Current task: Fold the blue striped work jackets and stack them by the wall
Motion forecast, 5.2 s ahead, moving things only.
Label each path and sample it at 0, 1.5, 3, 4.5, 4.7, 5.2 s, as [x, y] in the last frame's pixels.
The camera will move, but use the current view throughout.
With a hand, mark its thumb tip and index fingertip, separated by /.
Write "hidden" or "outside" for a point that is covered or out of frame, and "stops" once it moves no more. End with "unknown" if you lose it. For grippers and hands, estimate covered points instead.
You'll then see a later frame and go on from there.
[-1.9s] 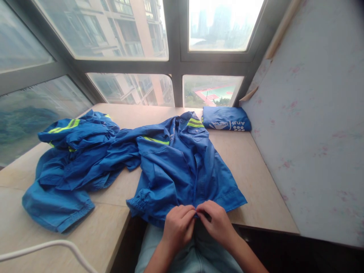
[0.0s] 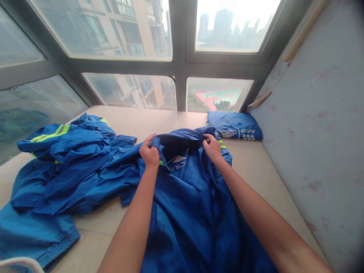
blue work jacket with yellow stripes: [191, 203] [201, 226] [200, 222] [195, 225] stops
left hand: [156, 139]/[157, 135] [195, 185]/[199, 181] [194, 164]/[203, 164] [186, 166]/[182, 169] [189, 169]/[186, 170] [192, 170]/[188, 173]
right hand: [206, 141]/[205, 135] [217, 174]/[216, 174] [214, 176]/[211, 174] [196, 176]/[192, 171] [190, 177]/[187, 172] [195, 176]/[192, 173]

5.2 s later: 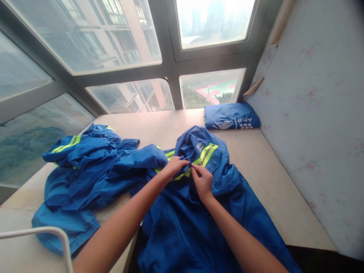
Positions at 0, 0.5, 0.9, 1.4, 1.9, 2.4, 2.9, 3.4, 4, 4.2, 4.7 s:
blue work jacket with yellow stripes: [195, 212] [195, 215] [195, 215] [195, 214] [196, 214] [196, 222] [194, 216] [200, 216] [201, 219] [200, 223] [201, 219]
left hand: [190, 163]/[187, 166] [193, 162]/[186, 168] [195, 166]/[188, 170] [193, 167]/[186, 170] [192, 171]/[187, 168] [176, 197]/[181, 191] [180, 179]/[175, 183] [170, 175]/[172, 167] [162, 171]/[164, 171] [164, 171]/[163, 170] [173, 182]/[176, 176]
right hand: [193, 168]/[190, 166] [194, 172]/[190, 165] [196, 171]/[191, 167] [195, 172]/[191, 167] [197, 171]/[193, 169] [194, 189]/[190, 191] [186, 166]/[182, 160] [230, 178]/[224, 169] [212, 149]/[207, 148] [212, 151]/[208, 151] [213, 168]/[209, 163]

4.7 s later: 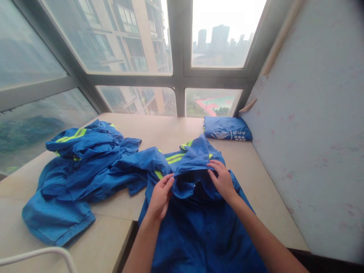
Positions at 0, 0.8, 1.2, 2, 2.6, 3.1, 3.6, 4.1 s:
left hand: [175, 178]/[176, 175] [170, 172]/[169, 176] [163, 174]/[164, 172] [169, 186]/[162, 172] [167, 174]/[160, 162] [168, 179]/[169, 175] [166, 175]/[164, 170] [171, 187]/[170, 180]

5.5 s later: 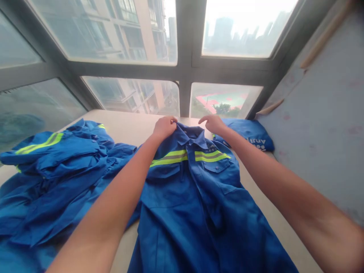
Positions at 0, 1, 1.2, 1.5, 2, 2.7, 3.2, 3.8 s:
blue work jacket with yellow stripes: [195, 205] [192, 198] [194, 201] [194, 201] [194, 201] [193, 211] [198, 226] [194, 222]
left hand: [174, 124]/[176, 121] [173, 126]/[170, 121] [164, 139]/[161, 132] [162, 192]/[163, 181] [199, 227]/[201, 206] [197, 244]/[204, 222] [160, 270]/[161, 251] outside
right hand: [208, 125]/[199, 124] [190, 119]/[192, 113] [201, 128]/[201, 122] [230, 172]/[227, 164] [216, 255]/[209, 234] outside/[196, 272] outside/[243, 268] outside

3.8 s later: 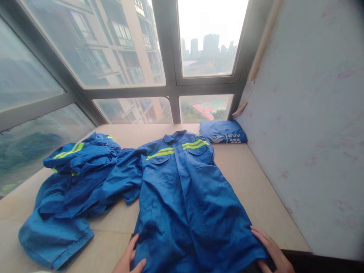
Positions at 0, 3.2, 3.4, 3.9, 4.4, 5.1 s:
blue work jacket with yellow stripes: [185, 197] hidden [147, 76] [176, 163] [179, 172] [179, 171]

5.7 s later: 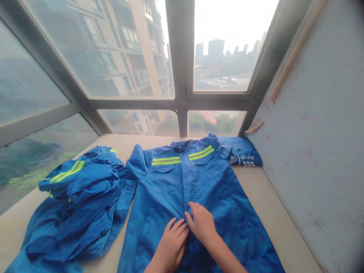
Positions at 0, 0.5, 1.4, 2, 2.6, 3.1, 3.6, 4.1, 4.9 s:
blue work jacket with yellow stripes: [188, 199] [188, 199] [188, 199] [188, 199] [188, 190] [188, 190] stops
left hand: [180, 241]/[192, 227] [183, 180]/[185, 170] [184, 176]/[185, 167] [188, 181]/[188, 176] [180, 156]/[182, 152] [177, 145]/[175, 144] [174, 143]/[174, 143] [179, 151]/[179, 148] [172, 145]/[170, 143]
right hand: [189, 212]/[188, 205] [190, 211]/[191, 198] [194, 207]/[188, 199] [197, 168]/[199, 173] [194, 149]/[194, 148] [191, 142]/[194, 142] [194, 141]/[193, 141] [191, 148]/[188, 143] [190, 148]/[190, 147]

